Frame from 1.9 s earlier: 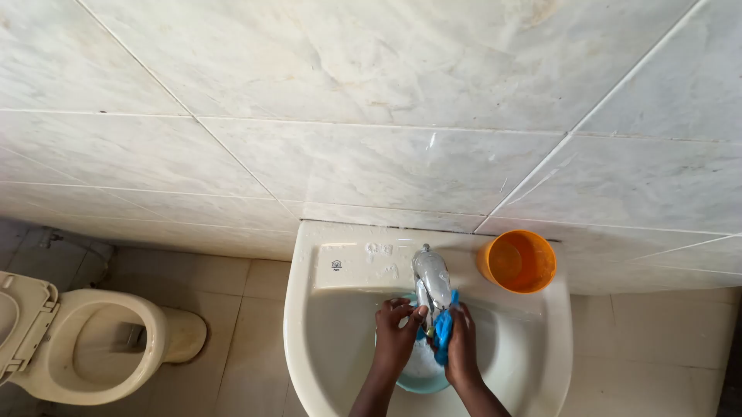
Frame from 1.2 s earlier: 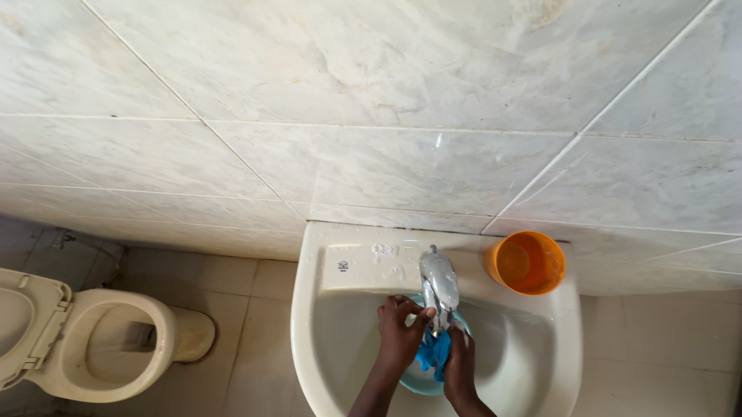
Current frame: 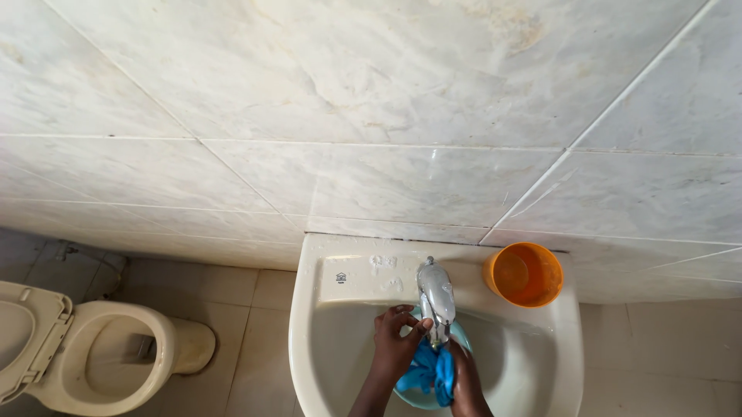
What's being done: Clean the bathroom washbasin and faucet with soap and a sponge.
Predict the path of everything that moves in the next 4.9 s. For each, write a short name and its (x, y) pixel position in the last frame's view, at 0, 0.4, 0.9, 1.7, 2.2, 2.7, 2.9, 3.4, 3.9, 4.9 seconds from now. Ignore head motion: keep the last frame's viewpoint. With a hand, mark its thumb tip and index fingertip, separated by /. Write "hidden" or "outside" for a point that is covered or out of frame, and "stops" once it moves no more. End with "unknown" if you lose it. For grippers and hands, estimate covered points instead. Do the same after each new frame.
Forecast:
blue cloth: (429, 371) (445, 360) (425, 375) (443, 364) stops
round yellow sponge: hidden hidden hidden (415, 345) (415, 360) (415, 376) (426, 376) (446, 351) (438, 261) hidden
left hand: (430, 323)/(417, 328) (421, 328)/(426, 332) (403, 340)/(399, 339) (389, 327)/(415, 324) (400, 337)/(425, 332) (395, 341)/(423, 347) (409, 342)/(415, 360) (427, 326)/(430, 320) (411, 272)/(455, 286) (396, 287)/(446, 300)
right hand: (451, 335)/(434, 337) (456, 330)/(443, 332) (431, 341)/(429, 326) (409, 341)/(410, 325) (417, 334)/(412, 341) (406, 374)/(405, 350) (418, 386)/(414, 354) (442, 359)/(452, 334) (430, 265)/(435, 251) (427, 347)/(413, 325)

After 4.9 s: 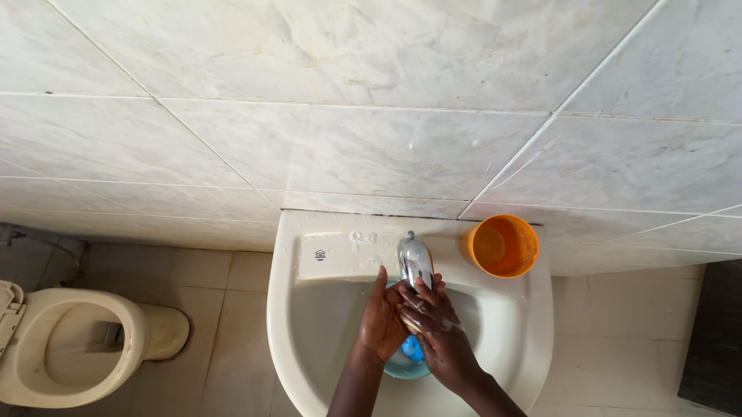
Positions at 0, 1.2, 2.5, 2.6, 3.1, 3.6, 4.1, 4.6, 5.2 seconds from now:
round yellow sponge: hidden (362, 255) (306, 212) (297, 212) (296, 238) (351, 243) (389, 234) (331, 238) (371, 232)
left hand: (379, 269)/(430, 278) (356, 259)/(359, 255) (303, 222)/(300, 223) (297, 224)/(293, 226) (302, 253)/(301, 253) (320, 245)/(327, 244) (331, 252)/(333, 248) (323, 248)/(326, 245) (297, 248)/(296, 239)
right hand: (413, 327)/(398, 305) (358, 289)/(353, 251) (303, 238)/(313, 210) (300, 237)/(303, 211) (310, 258)/(299, 237) (367, 244)/(370, 229) (383, 273)/(371, 234) (316, 266)/(317, 243) (364, 247)/(360, 235)

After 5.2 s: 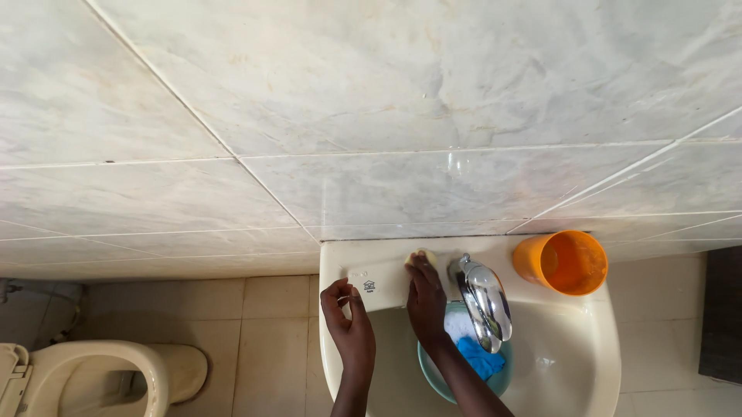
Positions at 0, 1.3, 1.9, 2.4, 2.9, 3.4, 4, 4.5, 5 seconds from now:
round yellow sponge: (421, 259) hidden (413, 262) (350, 303) hidden hidden (423, 250) hidden hidden
left hand: (353, 290)/(348, 279) (362, 299)/(357, 292) (344, 312)/(343, 306) (320, 298)/(323, 298) (314, 297)/(319, 296) (315, 291)/(326, 281) (340, 288)/(348, 279) (359, 288)/(363, 283) (367, 297)/(376, 292)
right hand: (415, 276)/(409, 264) (377, 303)/(371, 280) (403, 295)/(399, 261) (373, 328)/(346, 304) (315, 311)/(309, 295) (345, 277)/(325, 266) (421, 276)/(412, 252) (433, 300)/(408, 277) (410, 306)/(387, 283)

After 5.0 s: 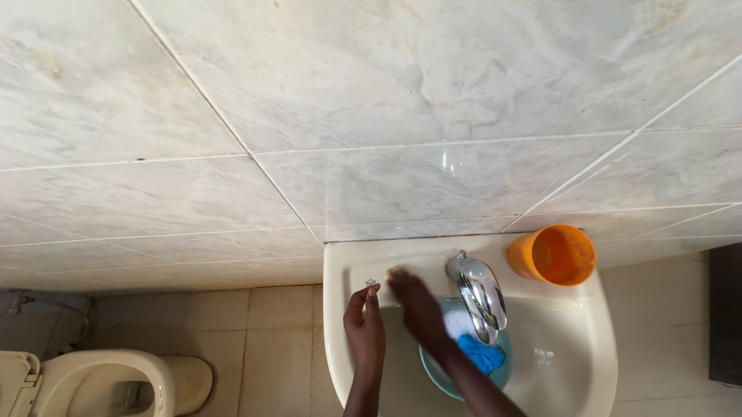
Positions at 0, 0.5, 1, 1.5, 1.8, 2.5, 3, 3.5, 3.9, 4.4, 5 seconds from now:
round yellow sponge: hidden hidden (390, 303) (451, 351) (448, 345) (439, 329) (459, 338) (480, 347) (528, 337) (569, 291) (589, 255)
left hand: (370, 290)/(378, 287) (360, 300)/(362, 293) (380, 306)/(367, 291) (445, 356)/(433, 342) (449, 340)/(452, 338) (444, 324)/(449, 326) (440, 323)/(453, 346) (461, 331)/(474, 326) (512, 328)/(524, 325) (546, 266)/(539, 251) (543, 237)/(523, 226)
right hand: (412, 302)/(389, 279) (405, 321)/(385, 297) (405, 307)/(401, 291) (461, 347)/(462, 336) (457, 349)/(458, 340) (460, 367)/(453, 349) (473, 352)/(462, 346) (491, 353)/(486, 331) (536, 339)/(528, 315) (573, 285)/(562, 277) (599, 247)/(588, 240)

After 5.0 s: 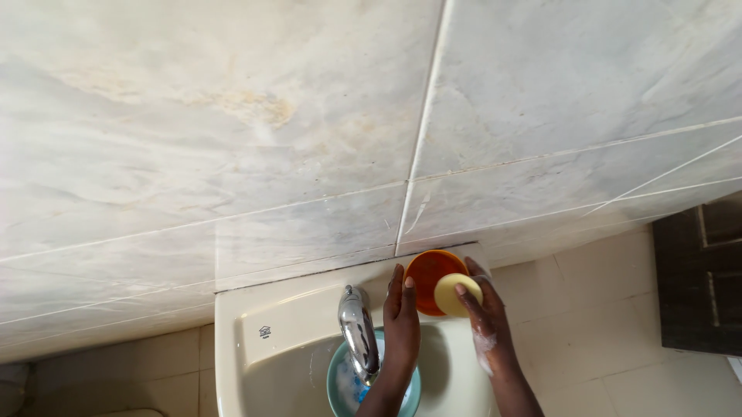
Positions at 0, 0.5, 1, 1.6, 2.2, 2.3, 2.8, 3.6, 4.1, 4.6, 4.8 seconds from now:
round yellow sponge: (457, 294) (450, 312) (335, 346) (246, 351) (251, 337) (254, 340) (335, 345) (480, 258) (455, 247) (375, 271) (453, 266)
orange plastic cup: (435, 280) (424, 289) (314, 322) (242, 344) (249, 328) stops
left hand: (408, 281)/(401, 266) (397, 299)/(391, 273) (267, 358)/(270, 315) (187, 374)/(202, 346) (201, 374)/(183, 350) (203, 386)/(175, 357) (330, 372)/(311, 331) (432, 317)/(419, 288) (439, 317)/(424, 288) (428, 322)/(414, 295) (426, 332)/(414, 304)
right hand: (461, 287)/(459, 275) (456, 306)/(449, 293) (334, 339)/(333, 316) (239, 347)/(245, 329) (245, 333)/(252, 313) (250, 335)/(259, 320) (334, 352)/(338, 326) (479, 260)/(485, 243) (432, 276)/(427, 253) (384, 288)/(380, 274) (456, 281)/(452, 274)

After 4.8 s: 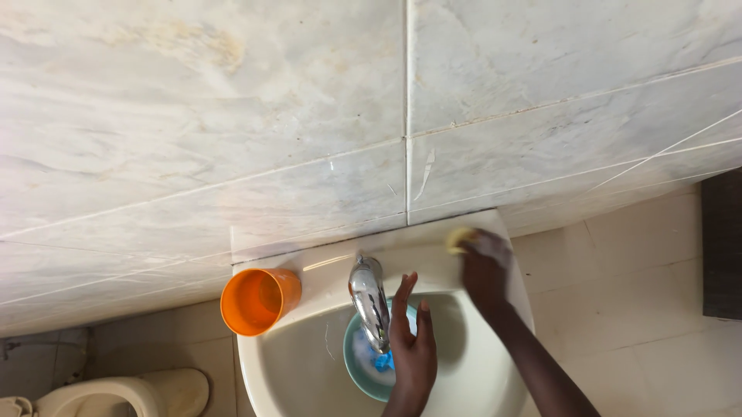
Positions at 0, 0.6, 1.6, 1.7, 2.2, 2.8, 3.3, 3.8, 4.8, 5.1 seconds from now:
round yellow sponge: (459, 240) (428, 271) (400, 260) (386, 269) (395, 278) (459, 243) (430, 265) (417, 269) (423, 252) (429, 248)
left hand: (425, 305)/(413, 278) (431, 318)/(421, 291) (431, 315)/(426, 292) (436, 317)/(432, 294) (429, 320)/(420, 295) (432, 306)/(421, 282) (428, 297)/(418, 274) (423, 299)/(406, 274) (430, 300)/(419, 275) (434, 303)/(423, 278)
right hand: (462, 255)/(459, 248) (443, 291)/(433, 279) (451, 267)/(453, 246) (446, 269)/(445, 249) (425, 301)/(417, 287) (469, 255)/(463, 243) (435, 277)/(439, 260) (422, 283)/(423, 267) (430, 274)/(435, 248) (443, 260)/(433, 247)

